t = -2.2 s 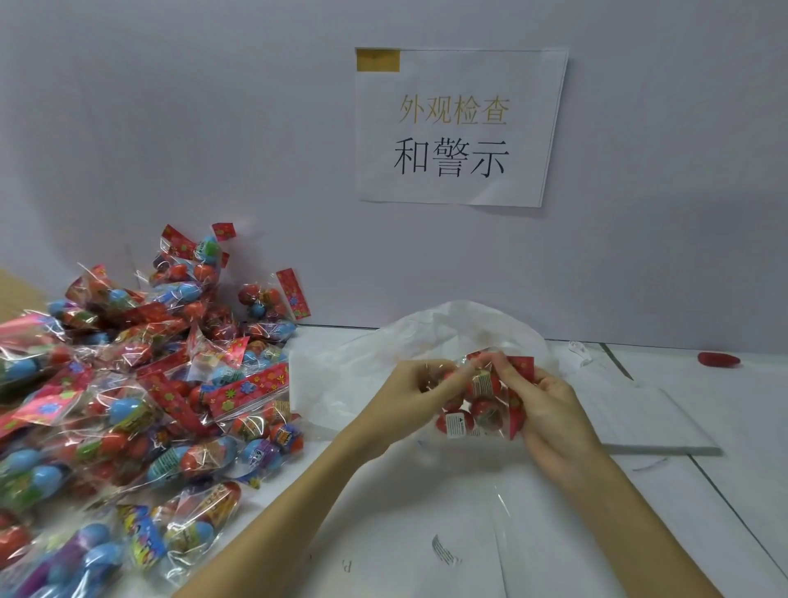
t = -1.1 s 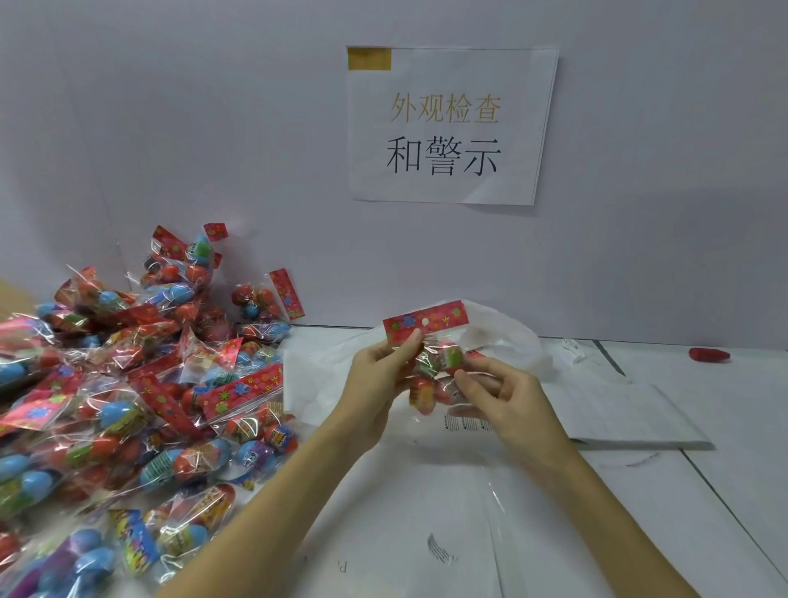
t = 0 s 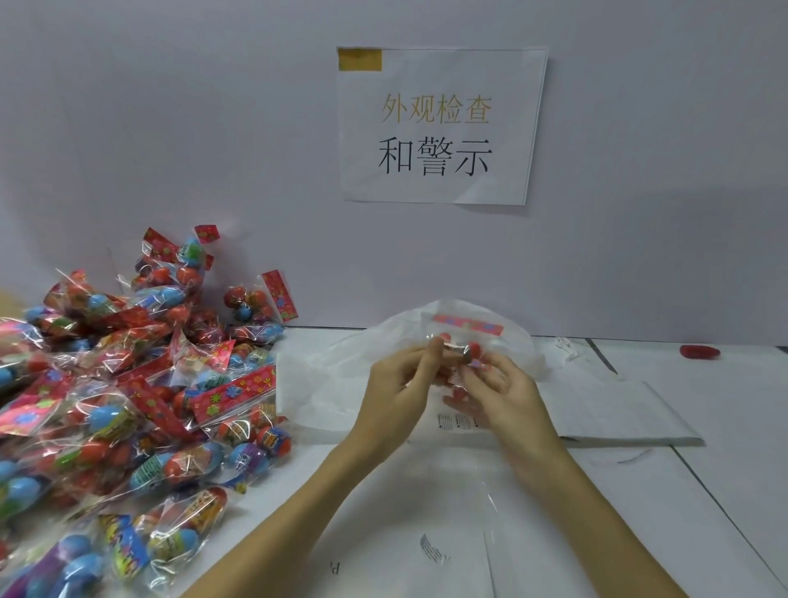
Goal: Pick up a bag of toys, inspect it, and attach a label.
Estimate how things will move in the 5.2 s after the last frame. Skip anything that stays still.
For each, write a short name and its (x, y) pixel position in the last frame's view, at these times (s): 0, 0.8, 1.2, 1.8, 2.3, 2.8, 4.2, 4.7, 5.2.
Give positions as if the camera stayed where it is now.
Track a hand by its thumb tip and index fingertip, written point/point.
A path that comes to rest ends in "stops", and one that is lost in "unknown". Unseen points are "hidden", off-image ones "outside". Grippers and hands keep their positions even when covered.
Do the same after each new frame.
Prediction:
clear bag of red and blue toy eggs with red header: hidden hidden hidden (281, 312) (398, 335) (437, 365) (423, 358) (433, 358) (421, 375)
white sheet of printed labels: (456, 420) (456, 420) (456, 420) (483, 389) (451, 406) stops
left hand: (437, 340)/(460, 359) (291, 364)/(277, 350) (307, 320)/(293, 375) (290, 293)/(268, 287) (375, 323)/(359, 317) (416, 341)/(424, 339) (379, 309)/(404, 319) (406, 336)/(422, 339) (397, 332)/(406, 345)
right hand: (461, 363)/(462, 351) (548, 331)/(509, 322) (489, 357)/(455, 360) (459, 379)/(438, 382) (443, 381)/(432, 365) (474, 351)/(453, 360) (465, 370)/(446, 342) (481, 340)/(459, 335) (470, 352)/(446, 348)

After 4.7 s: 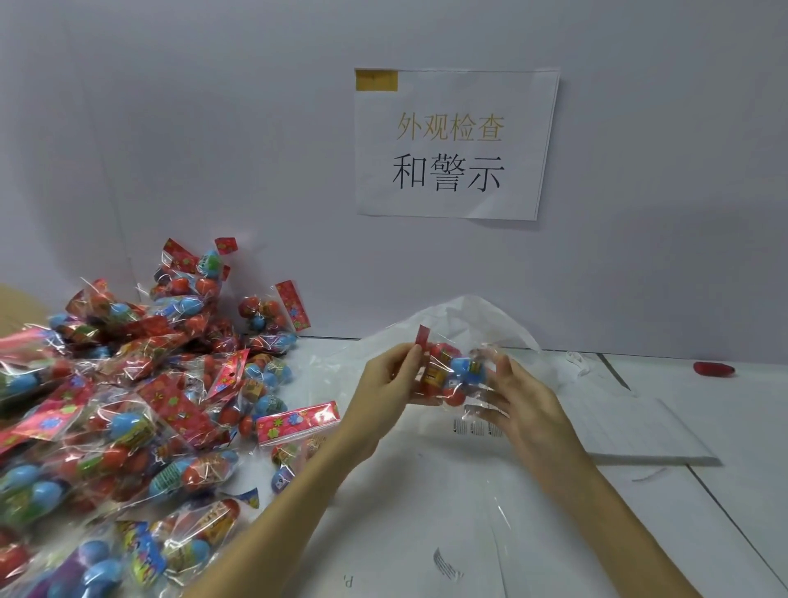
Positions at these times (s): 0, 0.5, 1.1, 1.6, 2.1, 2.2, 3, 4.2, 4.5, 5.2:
clear bag of red and blue toy eggs with red header: (446, 371) (433, 388) (429, 379) (441, 369) (422, 378) (424, 390) (473, 386) (467, 355) (409, 345) (430, 384)
white sheet of printed labels: (470, 425) (470, 425) (470, 425) (470, 425) (470, 425) (470, 425) (470, 425) (470, 425) (470, 425) (486, 416)
left hand: (419, 349)/(434, 352) (410, 345)/(418, 358) (402, 337)/(400, 355) (424, 353)/(418, 347) (420, 351)/(398, 328) (439, 361)/(409, 324) (444, 359)/(455, 377) (448, 356)/(444, 358) (411, 348)/(406, 341) (446, 417)/(457, 402)
right hand: (494, 355)/(471, 348) (483, 366)/(459, 361) (454, 404)/(449, 381) (474, 372)/(481, 343) (447, 399)/(434, 389) (455, 389)/(449, 370) (498, 365)/(487, 366) (467, 378)/(476, 360) (485, 382)/(474, 363) (457, 438)/(457, 412)

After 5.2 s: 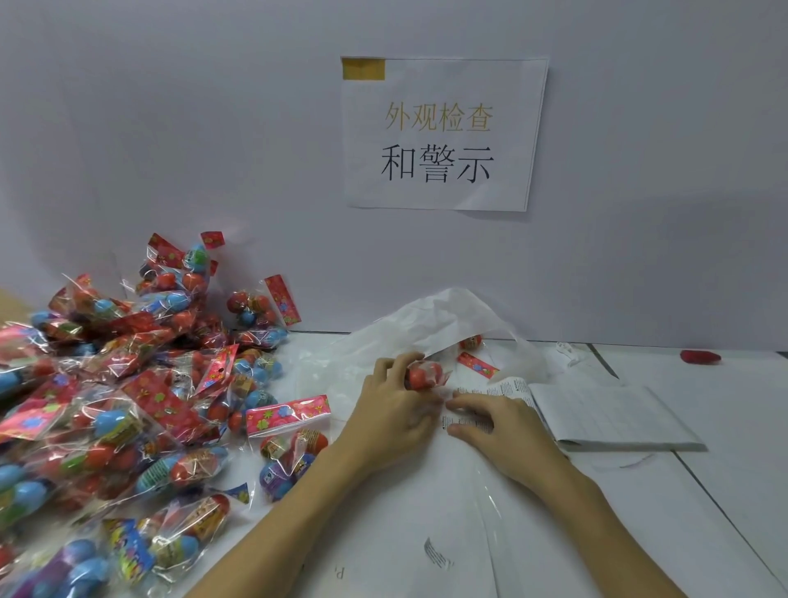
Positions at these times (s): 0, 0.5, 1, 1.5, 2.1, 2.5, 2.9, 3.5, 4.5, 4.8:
clear bag of red and blue toy eggs with red header: (421, 376) (419, 374) (419, 375) (418, 375) (416, 371) (416, 370) (408, 361) (418, 346) (431, 350) (433, 344)
white sheet of printed labels: (474, 406) (473, 407) (474, 407) (474, 407) (474, 407) (474, 407) (466, 422) stops
small white printed label: (448, 418) (448, 418) (448, 418) (443, 414) (443, 415) (441, 411) (452, 390) (458, 372) (455, 378) (460, 373)
left hand: (437, 409)/(448, 393) (434, 397)/(440, 387) (434, 398)/(439, 389) (438, 402)/(441, 392) (439, 407)/(436, 400) (434, 400)/(434, 397) (418, 375)/(434, 373) (437, 356)/(428, 340) (457, 371)/(436, 337) (454, 370)/(443, 347)
right hand: (448, 429)/(448, 403) (455, 418)/(446, 402) (450, 414)/(445, 406) (448, 412)/(447, 406) (450, 415)/(444, 408) (449, 414)/(439, 401) (456, 385)/(458, 383) (468, 368)/(463, 364) (457, 374)/(484, 350) (460, 365)/(455, 365)

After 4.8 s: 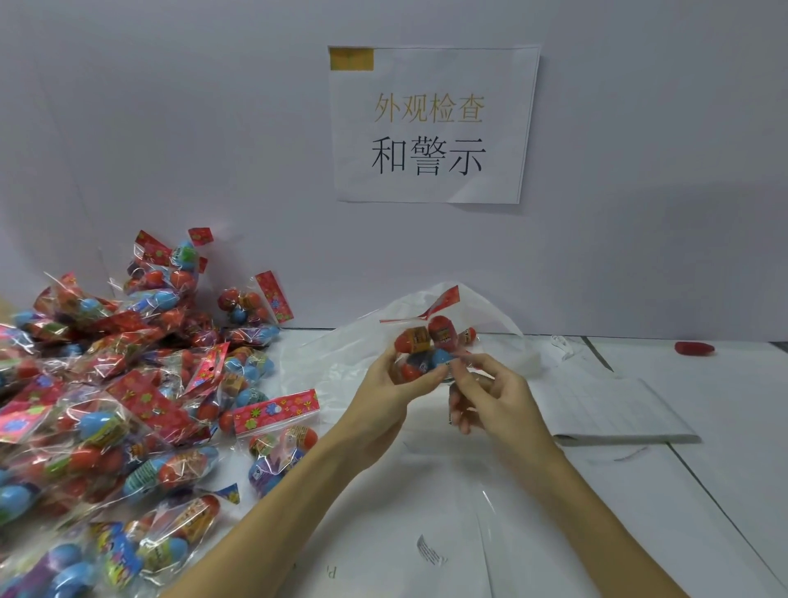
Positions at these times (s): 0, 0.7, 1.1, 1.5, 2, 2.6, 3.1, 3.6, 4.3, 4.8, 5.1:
clear bag of red and blue toy eggs with red header: (425, 339) (430, 344) (446, 381) (456, 376) (449, 358) (410, 371) (435, 361) (445, 341) (448, 345) hidden hidden
clear bag of red, blue and purple toy eggs with red header: (280, 441) (280, 441) (280, 441) (280, 441) (280, 441) (280, 441) (280, 441) (280, 441) (280, 441) (269, 439) (333, 425)
small white printed label: (452, 369) (453, 370) (430, 416) (428, 403) hidden hidden hidden (434, 373) (454, 362) hidden hidden
left hand: (447, 366)/(436, 342) (400, 325)/(412, 340) (445, 381)/(445, 362) (437, 353)/(450, 356) (445, 364)/(446, 332) (391, 331)/(394, 321) (433, 349)/(414, 338) (424, 348)/(434, 341) (413, 335)/(436, 356) (305, 379)/(306, 359) (336, 313)/(338, 318)
right hand: (452, 360)/(448, 360) (464, 367)/(455, 370) (456, 357)/(452, 340) (478, 350)/(471, 343) (467, 365)/(449, 346) (439, 392)/(417, 375) (446, 372)/(450, 351) (451, 363)/(452, 348) (459, 363)/(448, 358) (542, 320)/(509, 309) (439, 377)/(416, 376)

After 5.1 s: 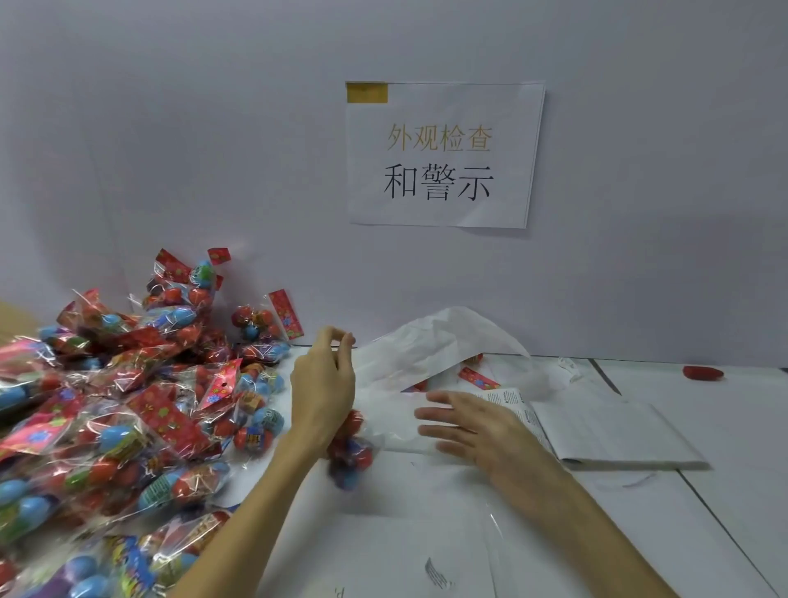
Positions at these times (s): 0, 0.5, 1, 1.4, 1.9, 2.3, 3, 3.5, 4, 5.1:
clear bag of red, blue and purple toy eggs with red header: (345, 444) (432, 408) (449, 394) (430, 393) (448, 409) (453, 423) (440, 378) (433, 416) (428, 410) (456, 405)
left hand: (348, 333)/(349, 337) (402, 339)/(423, 368) (416, 351)/(422, 356) (419, 365)/(412, 360) (430, 369)/(425, 385) (429, 363)/(424, 365) (391, 321)/(370, 312) (416, 354)/(414, 361) (425, 380)/(423, 379) (432, 367)/(447, 365)
right hand: (448, 399)/(425, 397) (466, 385)/(453, 382) (495, 383)/(475, 371) (474, 405)/(454, 385) (495, 368)/(471, 375) (467, 380)/(458, 377) (465, 401)/(447, 373) (469, 386)/(456, 390) (467, 381)/(450, 379) (485, 367)/(472, 379)

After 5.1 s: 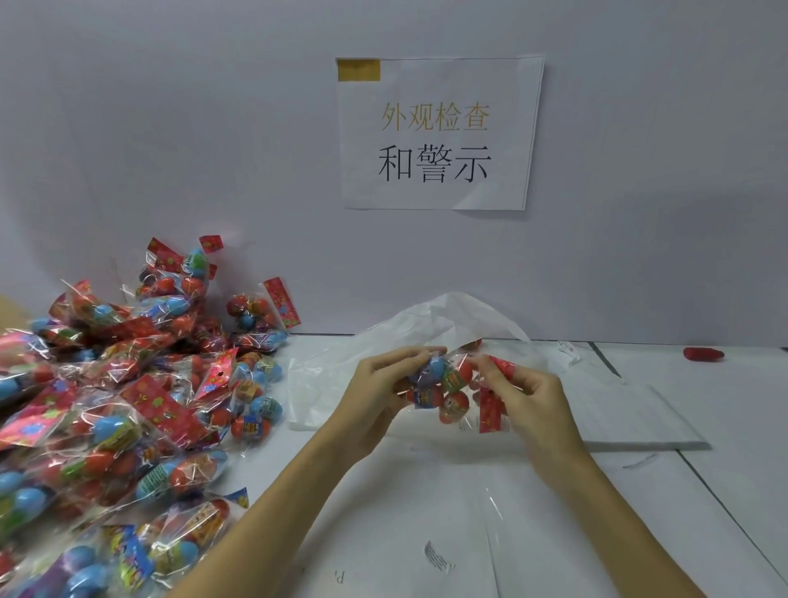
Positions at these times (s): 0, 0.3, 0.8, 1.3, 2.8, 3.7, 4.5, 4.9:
clear bag of red, blue and purple toy eggs with red header: (453, 388) (448, 377) (449, 376) (453, 357) (418, 353) (421, 368) (416, 368) (414, 367)
left hand: (429, 352)/(445, 350) (412, 347)/(434, 348) (435, 377)/(439, 357) (451, 364)/(436, 333) (422, 381)/(441, 379) (441, 407)/(437, 405) (442, 410)/(437, 402) (445, 410)/(442, 393)
right hand: (483, 351)/(471, 364) (479, 361)/(497, 345) (455, 386)/(466, 368) (457, 368)/(462, 359) (453, 436)/(453, 409) (457, 416)/(453, 406) (459, 418)/(454, 414) (459, 418)/(453, 419)

